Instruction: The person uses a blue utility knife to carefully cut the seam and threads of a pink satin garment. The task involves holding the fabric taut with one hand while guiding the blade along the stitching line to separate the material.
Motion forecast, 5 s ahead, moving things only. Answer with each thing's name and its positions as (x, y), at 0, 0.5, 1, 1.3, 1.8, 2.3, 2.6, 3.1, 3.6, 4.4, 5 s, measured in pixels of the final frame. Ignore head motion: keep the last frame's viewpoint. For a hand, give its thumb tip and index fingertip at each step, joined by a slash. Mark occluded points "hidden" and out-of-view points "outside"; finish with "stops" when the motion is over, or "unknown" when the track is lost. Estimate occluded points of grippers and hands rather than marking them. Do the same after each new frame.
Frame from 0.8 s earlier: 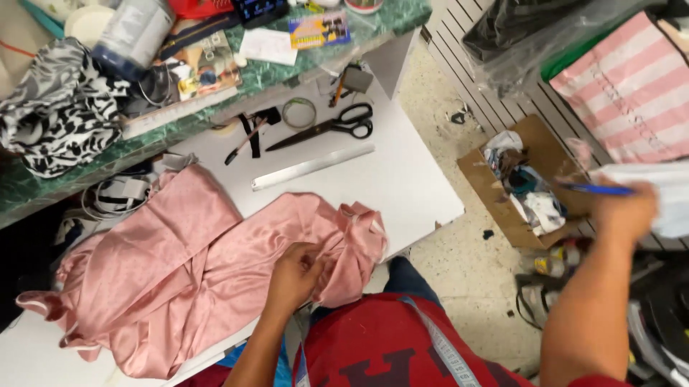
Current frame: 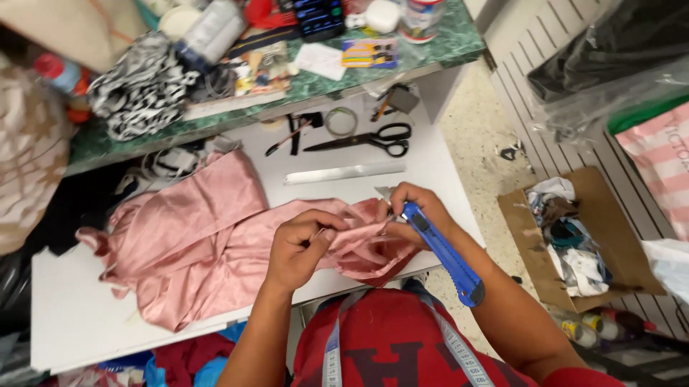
blue utility knife: (436, 247) (437, 232) (468, 228) (454, 217) (447, 256) (548, 208) (559, 228) (533, 212) (502, 218) (459, 258) (383, 252)
pink satin garment: (237, 245) (257, 237) (244, 247) (246, 240) (245, 236) (251, 236) (254, 232) (254, 238) (254, 235) (261, 239) (252, 238)
left hand: (334, 228)/(319, 254) (367, 224)/(359, 239) (368, 228)/(374, 230) (357, 229)/(362, 235) (372, 228)/(372, 241) (357, 236)/(365, 240) (362, 235)/(374, 218) (357, 236)/(356, 252) (341, 237)/(347, 242) (266, 190)/(274, 182) (282, 220)/(288, 195)
right hand: (378, 228)/(396, 214) (397, 224)/(392, 193) (441, 199)/(435, 191) (428, 196)/(428, 195) (402, 219)/(421, 220) (487, 156)/(507, 166) (494, 171)/(514, 172) (469, 179)/(499, 181) (443, 177)/(467, 181) (419, 230)/(434, 230) (353, 244)/(365, 224)

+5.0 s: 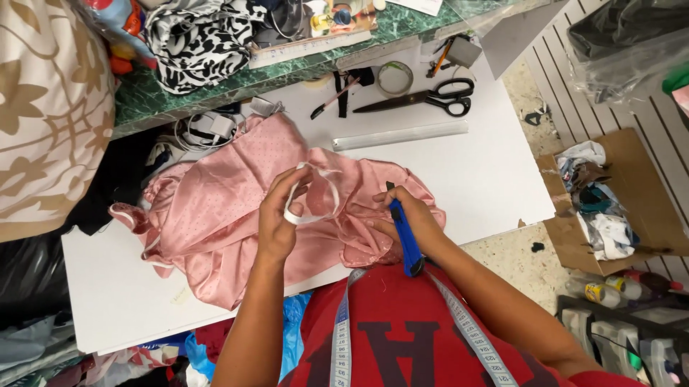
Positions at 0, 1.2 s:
blue utility knife: (404, 233) (423, 244)
left hand: (301, 199)/(308, 169) (284, 187)/(262, 162)
right hand: (372, 223)/(387, 203) (395, 236)/(400, 214)

